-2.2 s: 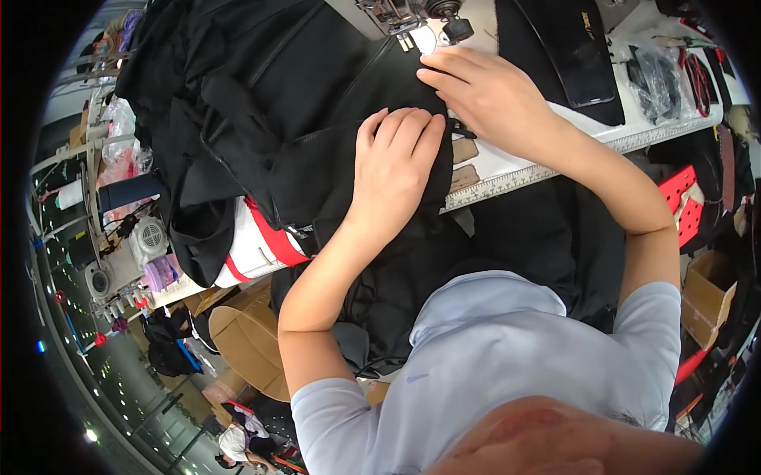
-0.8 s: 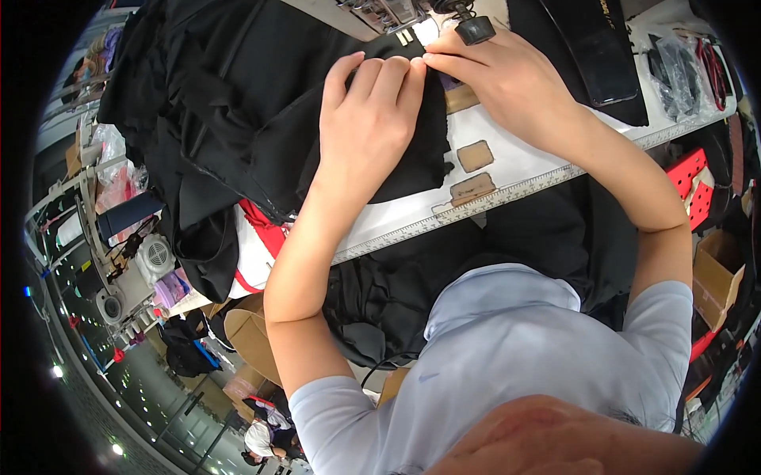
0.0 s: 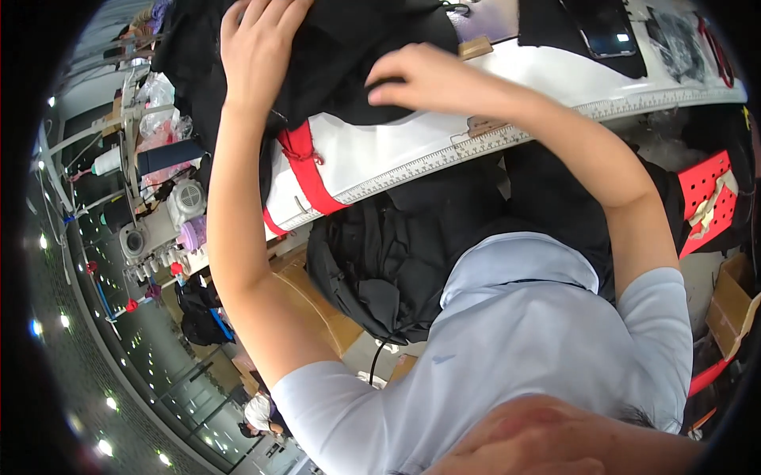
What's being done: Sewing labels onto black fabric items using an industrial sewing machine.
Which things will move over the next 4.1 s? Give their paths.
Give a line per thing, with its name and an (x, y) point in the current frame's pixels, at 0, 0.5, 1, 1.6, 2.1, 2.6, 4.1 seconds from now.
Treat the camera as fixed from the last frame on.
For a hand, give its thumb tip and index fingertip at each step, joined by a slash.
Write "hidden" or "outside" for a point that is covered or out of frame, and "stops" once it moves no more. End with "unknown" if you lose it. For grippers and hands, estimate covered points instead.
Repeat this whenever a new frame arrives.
black garment with label: (315, 59) (281, 67) (314, 66) (321, 75) (313, 78) (317, 72) (312, 65)
left hand: (291, 31)/(314, 2) (380, 34)/(389, 14) (423, 98)/(433, 66) (425, 89)/(419, 62) (436, 82)/(449, 54) (453, 69)/(437, 33) (406, 89)/(442, 53)
right hand: (391, 102)/(381, 82) (457, 139)/(438, 125) (456, 145)/(442, 128) (457, 150)/(444, 131) stops

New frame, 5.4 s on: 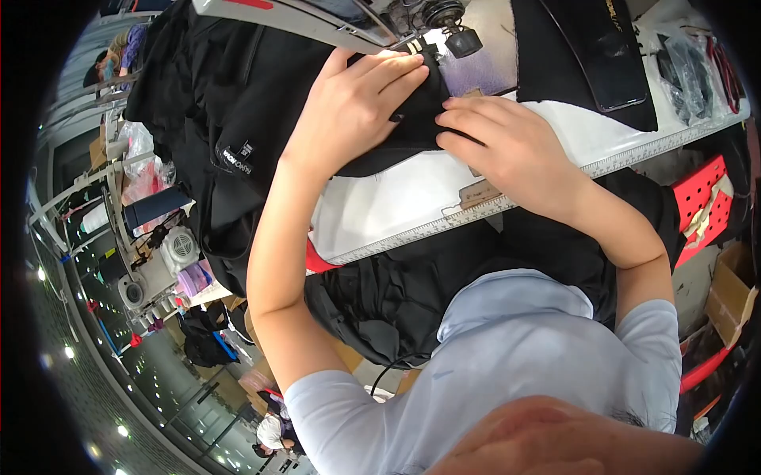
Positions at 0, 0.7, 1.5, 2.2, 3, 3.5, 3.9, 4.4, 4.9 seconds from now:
left hand: (399, 108)/(424, 73) (387, 100)/(415, 72) (418, 116)/(429, 94) (425, 85)/(427, 71) (421, 95)/(430, 84) (418, 97)/(432, 79) (414, 103)/(430, 87) (421, 88)/(428, 75) (425, 89)/(425, 78)
right hand: (470, 155)/(451, 136) (465, 140)/(445, 117) (481, 140)/(460, 114) (466, 119)/(443, 95) (473, 110)/(465, 100) (473, 100)/(452, 84) (474, 102)/(451, 84) (464, 85)/(457, 68) (467, 93)/(454, 79)

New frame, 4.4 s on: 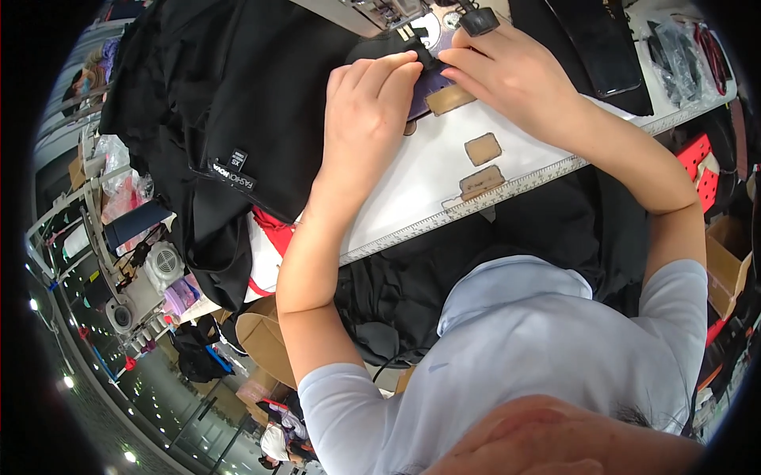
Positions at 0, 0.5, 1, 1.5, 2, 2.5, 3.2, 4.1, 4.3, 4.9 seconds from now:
black garment with label: (244, 101) (231, 111) (234, 111) (238, 110) (238, 107) (228, 97) (216, 112) (217, 139) (249, 211) (254, 269)
left hand: (410, 79)/(417, 66) (414, 81)/(414, 69) (415, 92)/(425, 75) (410, 89)/(420, 70) (406, 82)/(418, 62) (392, 54)/(395, 42) (384, 52)/(387, 40) (180, 225)/(172, 199) (210, 289)/(196, 265) (227, 305)/(220, 283)
right hand: (454, 75)/(448, 57) (457, 84)/(445, 69) (460, 85)/(455, 76) (460, 88)/(443, 72) (465, 73)/(432, 52) (450, 54)/(432, 31) (463, 49)/(447, 37) (439, 101)/(414, 92) (318, 183)/(270, 149) (284, 269)/(275, 238)

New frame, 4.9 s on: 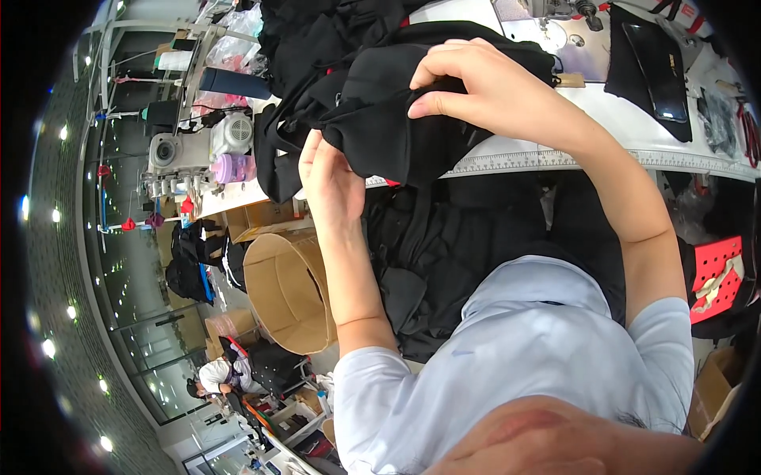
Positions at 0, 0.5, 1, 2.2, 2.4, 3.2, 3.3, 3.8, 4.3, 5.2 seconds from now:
black garment with label: (386, 107) (436, 145) (459, 155) (453, 209) (490, 162) (503, 203) (506, 202) (508, 206) (521, 203) (591, 230)
left hand: (326, 133)/(335, 114) (378, 237)/(397, 225) (395, 146)/(366, 125) (634, 320)/(645, 298) (498, 288)/(509, 278) (339, 223)/(359, 204) (342, 232)/(360, 219) (425, 221)/(437, 226) (441, 249)/(424, 255) (453, 244)/(481, 252)
right hand: (421, 109)/(427, 88) (523, 206)/(515, 194) (551, 164)/(550, 149) (495, 186)/(490, 185) (509, 192)/(504, 191) (542, 236)/(537, 235) (545, 240)/(540, 239) (535, 276)/(530, 275) (541, 300)/(536, 300) (561, 326)/(557, 326)

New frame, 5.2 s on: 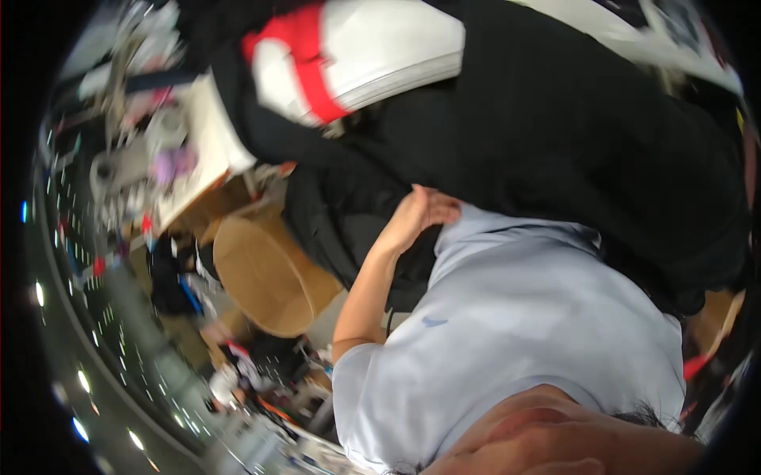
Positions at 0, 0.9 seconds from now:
left hand: (408, 172)/(442, 178) (552, 108)/(554, 106)
right hand: (548, 245)/(543, 246) (621, 204)/(625, 199)

